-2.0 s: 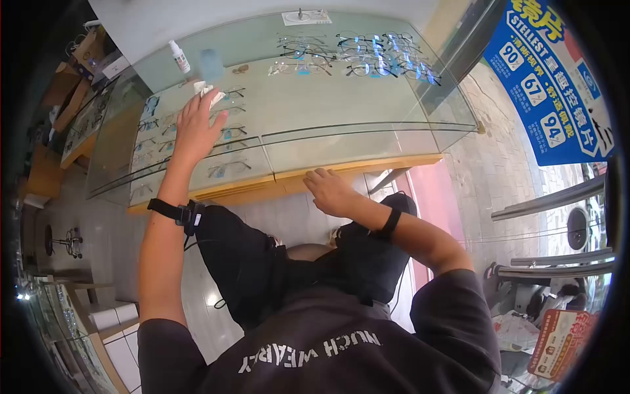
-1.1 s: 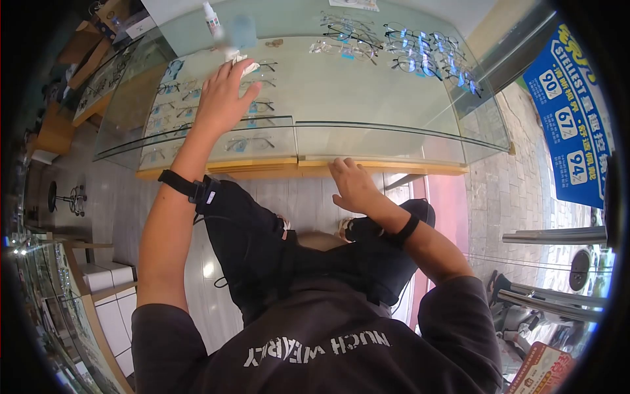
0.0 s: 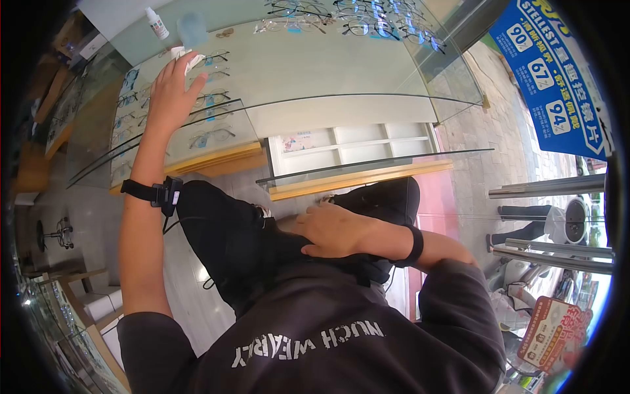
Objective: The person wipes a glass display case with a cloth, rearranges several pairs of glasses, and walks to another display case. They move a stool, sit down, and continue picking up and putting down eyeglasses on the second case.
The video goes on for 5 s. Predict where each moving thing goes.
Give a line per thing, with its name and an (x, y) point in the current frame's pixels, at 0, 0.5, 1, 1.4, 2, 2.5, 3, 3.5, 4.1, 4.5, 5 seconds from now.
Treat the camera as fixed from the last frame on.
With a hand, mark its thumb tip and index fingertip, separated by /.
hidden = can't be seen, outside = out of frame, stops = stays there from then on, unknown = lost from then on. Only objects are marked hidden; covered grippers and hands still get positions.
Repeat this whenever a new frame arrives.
white drawer with wood and glass front: (354, 153) (354, 153) (354, 153) (354, 153) (354, 153) (354, 153) (354, 153) (354, 153) (350, 163) stops
rose-gold frame eyeglasses: (290, 26) (290, 26) (290, 26) (290, 26) (287, 36) (277, 123) (295, 154) (310, 151) (305, 154) (290, 127) (283, 118)
dark frame eyeglasses: (298, 12) (298, 12) (298, 12) (298, 12) (287, 26) (276, 106) (295, 134) (311, 137) (309, 143) (287, 115) (280, 104)
left hand: (203, 75)/(195, 55) (200, 74)/(193, 54) (199, 73)/(191, 53) (198, 77)/(189, 55) (200, 77)/(190, 55) (199, 75)/(190, 56) (215, 94)/(205, 52) (272, 169)/(252, 98) (279, 195)/(266, 115) (282, 206)/(275, 127) (189, 84)/(174, 62)
right hand: (306, 250)/(302, 233) (233, 119)/(236, 80) outside (294, 23)/(300, 12) (301, 35)/(302, 30) (302, 103)/(306, 103) (321, 134)/(321, 131) (336, 133)/(335, 131) (332, 139)/(328, 138) (300, 115)/(300, 117) (291, 112)/(292, 110)

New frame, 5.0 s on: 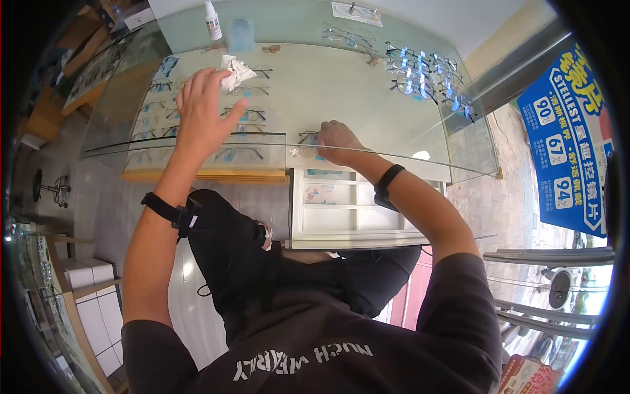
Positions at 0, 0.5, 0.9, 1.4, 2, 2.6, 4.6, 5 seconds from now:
dark frame eyeglasses: (313, 139) (314, 124) (311, 117) (313, 115) (303, 126) (309, 126) stops
left hand: (237, 101)/(227, 73) (236, 100)/(225, 74) (236, 100)/(225, 74) (231, 101)/(224, 74) stops
right hand: (322, 149)/(323, 147) (324, 136)/(322, 128) (320, 135)/(317, 126) (322, 131)/(319, 125) (314, 136)/(315, 133) (325, 161)/(318, 154) unknown

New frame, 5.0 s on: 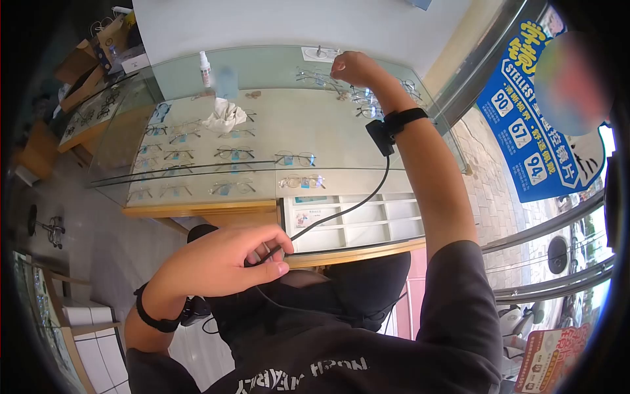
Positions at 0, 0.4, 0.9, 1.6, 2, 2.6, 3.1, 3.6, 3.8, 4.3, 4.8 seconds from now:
thin pale metal eyeglasses: (319, 83) (319, 83) (316, 83) (281, 190) (309, 214) (286, 130) (284, 117) (282, 125) stops
thin gray metal eyeglasses: (318, 76) (318, 76) (313, 76) (281, 177) (310, 207) (284, 124) (283, 112) stops
left hand: (282, 270)/(285, 256) (194, 139)/(190, 130) (190, 141)/(184, 134) stops
right hand: (332, 76)/(333, 72) (322, 82)/(322, 74) (321, 82)/(322, 78) (305, 178)/(306, 172) (325, 206)/(325, 205) (296, 133)/(296, 131) (292, 113)/(292, 113) (292, 120)/(292, 119) (290, 123)/(288, 119) (292, 153)/(296, 152) (293, 150)/(294, 151)

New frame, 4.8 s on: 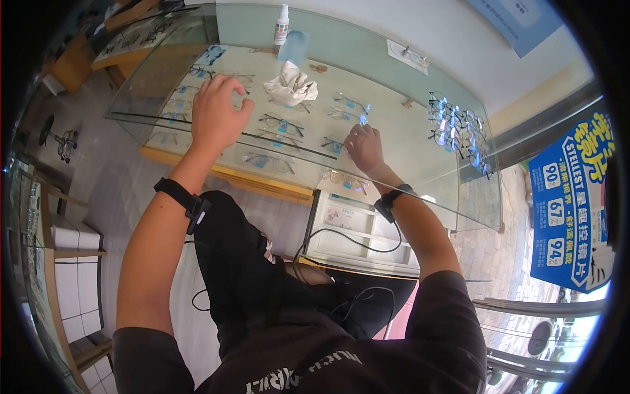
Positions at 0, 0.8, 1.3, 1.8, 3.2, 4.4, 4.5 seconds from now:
rose-gold frame eyeglasses: (345, 180) (341, 181) (332, 175) stops
round black frame eyeglasses: (445, 140) (445, 140) (445, 140) (445, 140) (444, 149) (356, 219) (364, 210)
thin silver eyeglasses: (445, 126) (445, 126) (445, 126) (445, 126) (441, 137) (357, 210) (365, 201)
right hand: (348, 144)/(349, 145) (351, 179)/(354, 177) (343, 168)/(345, 170) (341, 192)/(345, 189) (450, 153)/(452, 148) (373, 219)/(372, 218) (377, 210)/(378, 210)

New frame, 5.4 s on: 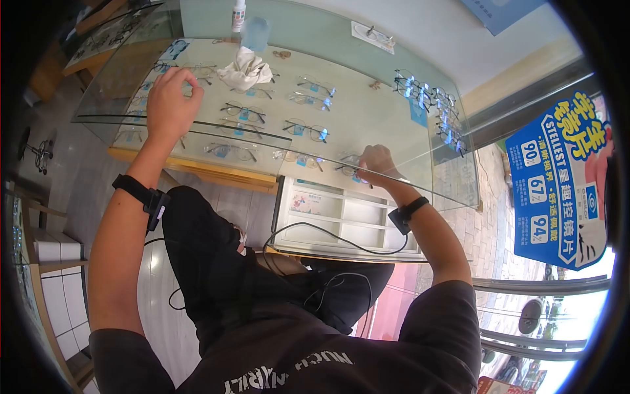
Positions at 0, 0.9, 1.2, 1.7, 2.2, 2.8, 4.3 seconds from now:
thin silver eyeglasses: (353, 162) (355, 148) stops
right hand: (360, 172)/(364, 172) (366, 154)/(362, 154) (364, 153)/(361, 151) (364, 165)/(364, 163) (363, 165)/(365, 168) (350, 176)/(351, 172) (411, 102)/(412, 98)

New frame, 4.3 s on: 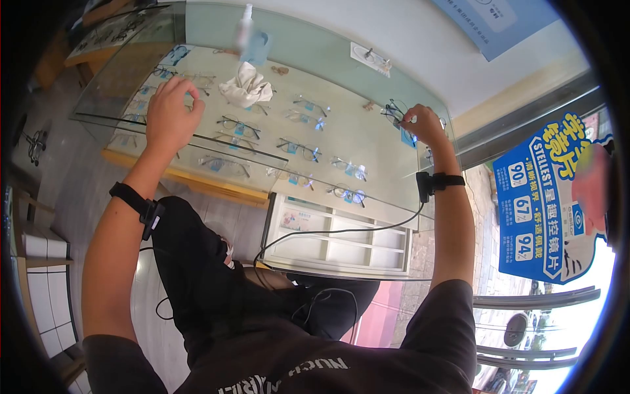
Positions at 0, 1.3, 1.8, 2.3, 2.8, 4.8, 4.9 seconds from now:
black wire frame eyeglasses: (398, 119) (322, 165) (351, 138) stops
black frame eyeglasses: (397, 109) (322, 154) (352, 128) (349, 129) (349, 126) stops
right hand: (403, 126)/(405, 122) (332, 165)/(333, 162) (360, 136)/(359, 134) (357, 134)/(356, 134) (353, 136)/(356, 134) stops

